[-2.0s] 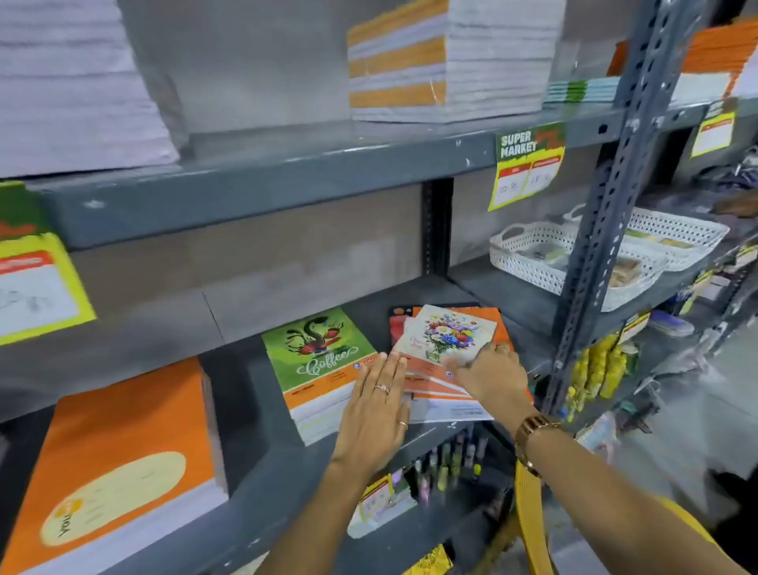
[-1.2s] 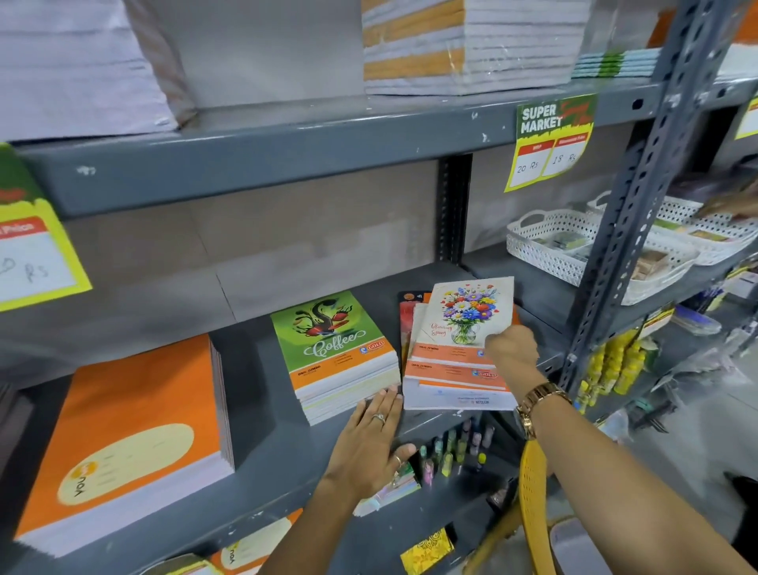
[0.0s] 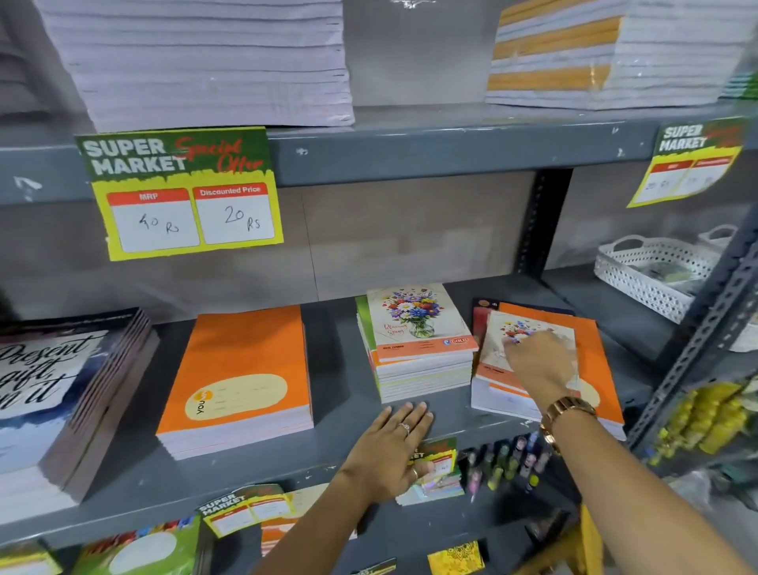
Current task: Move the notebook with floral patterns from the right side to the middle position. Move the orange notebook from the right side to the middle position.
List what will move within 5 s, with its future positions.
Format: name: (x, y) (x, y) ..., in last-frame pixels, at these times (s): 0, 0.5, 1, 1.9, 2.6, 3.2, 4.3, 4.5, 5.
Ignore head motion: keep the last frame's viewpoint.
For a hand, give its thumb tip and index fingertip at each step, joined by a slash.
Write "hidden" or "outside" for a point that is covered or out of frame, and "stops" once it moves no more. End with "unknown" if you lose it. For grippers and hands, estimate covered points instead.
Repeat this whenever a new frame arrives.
floral bouquet notebook: (526, 346) (528, 353) (528, 296) (413, 316) stops
orange notebook: (568, 359) (568, 359) (568, 359) (568, 359) (570, 353) (570, 345) (303, 303) (254, 331) (243, 361)
left hand: (435, 465)/(435, 403) (469, 459)/(458, 401) (449, 455)/(447, 402) (428, 465)/(427, 406) (512, 414)/(501, 376) (516, 384)/(503, 365) (253, 355)/(261, 356) (194, 383)/(205, 386) (175, 397)/(155, 391)
right hand: (504, 337)/(540, 348) (524, 377)/(561, 389) (578, 300)/(580, 303) (460, 320)/(480, 322) (558, 394)/(600, 413) (603, 379)/(618, 380) (359, 331)/(357, 323) (302, 356)/(305, 350) (311, 365)/(325, 349)

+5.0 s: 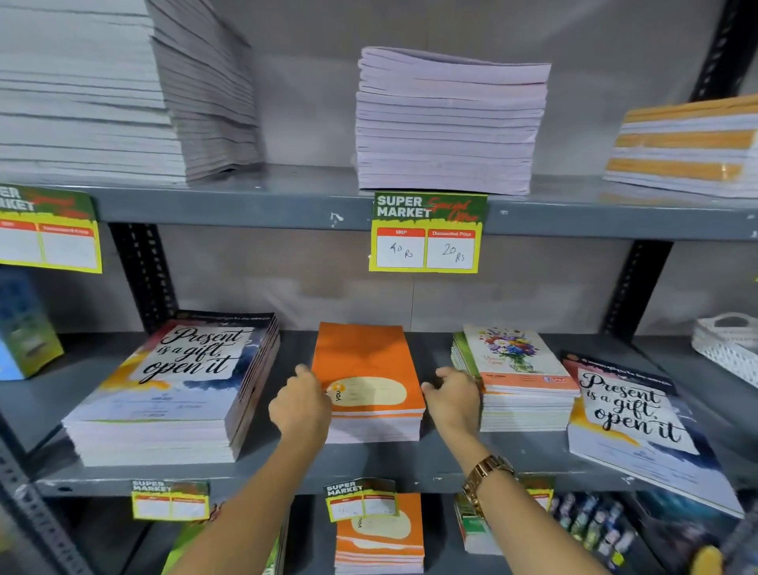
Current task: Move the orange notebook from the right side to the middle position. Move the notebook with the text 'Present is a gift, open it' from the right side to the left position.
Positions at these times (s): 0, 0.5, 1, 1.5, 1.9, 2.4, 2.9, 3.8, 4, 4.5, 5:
'Present is a gift, open it' notebook: (634, 417) (634, 417) (660, 419) (660, 417) (693, 405) (598, 330) (369, 324) (176, 357) (176, 357) (170, 360) (177, 362)
left hand: (323, 387)/(307, 379) (479, 391)/(469, 389) (595, 437)/(579, 444) (591, 445)/(593, 445) (605, 427)/(619, 420) (518, 368)/(520, 358) (297, 374)/(306, 363) (92, 403)/(91, 403) (84, 402)/(82, 403) (105, 393)/(106, 387) (128, 410)/(132, 380)
right hand: (428, 381)/(438, 371) (583, 417)/(583, 406) (725, 464)/(732, 454) (717, 481)/(715, 484) outside (660, 394)/(654, 382) (426, 371)/(424, 364) (213, 395)/(220, 396) (199, 405)/(212, 397) (200, 400)/(213, 368) (186, 415)/(205, 377)

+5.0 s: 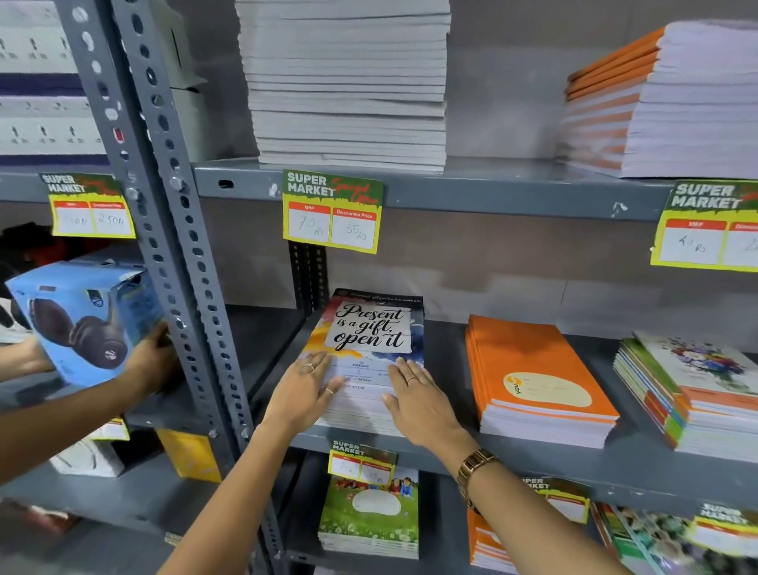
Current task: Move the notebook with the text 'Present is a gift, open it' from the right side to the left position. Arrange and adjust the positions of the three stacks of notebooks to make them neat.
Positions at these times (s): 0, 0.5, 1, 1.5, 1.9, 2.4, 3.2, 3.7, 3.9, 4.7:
left hand: (349, 378)/(329, 351) (335, 384)/(329, 352) (335, 384)/(328, 356) (334, 384)/(328, 356) (347, 385)/(324, 357) (446, 390)/(418, 390) (527, 410)/(518, 371) (524, 409)/(516, 370) (527, 405)/(517, 369) (539, 405)/(520, 370)
right hand: (385, 388)/(392, 356) (383, 388)/(389, 358) (385, 394)/(391, 369) (386, 426)/(396, 397) (398, 388)/(403, 373) (549, 405)/(540, 375) (569, 410)/(570, 378) (571, 414)/(565, 380) (571, 415)/(565, 380) (582, 421)/(591, 377)

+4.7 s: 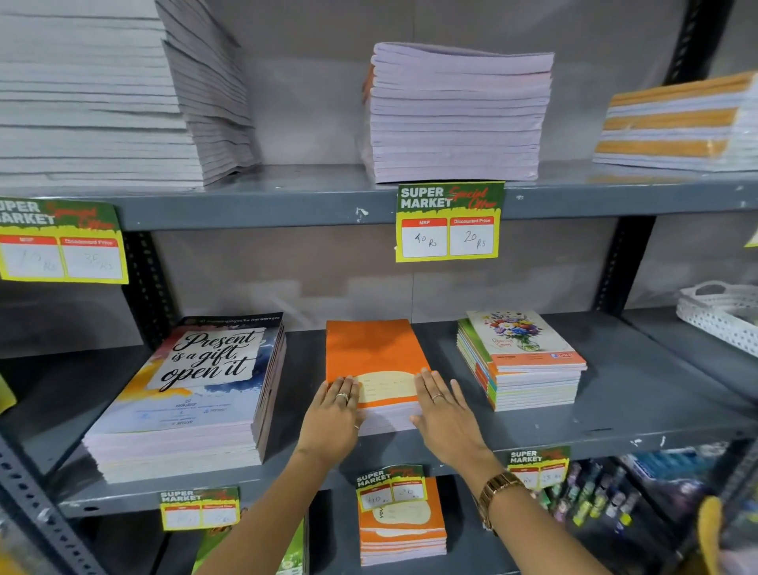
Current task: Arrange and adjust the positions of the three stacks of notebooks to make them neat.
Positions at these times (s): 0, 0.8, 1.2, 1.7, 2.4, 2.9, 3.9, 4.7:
left hand: (371, 401)/(359, 369) (500, 374)/(476, 337) (523, 371)/(492, 335) (523, 370)/(499, 338) (517, 371)/(494, 339) (514, 370)/(495, 337) (513, 368)/(509, 343) (515, 378)/(485, 332)
right hand: (413, 405)/(418, 363) (553, 353)/(565, 327) (548, 335)/(561, 325) (560, 347)/(552, 339) (556, 345)/(548, 335) (557, 338)/(552, 322) (561, 354)/(545, 367) (551, 358)/(547, 357)

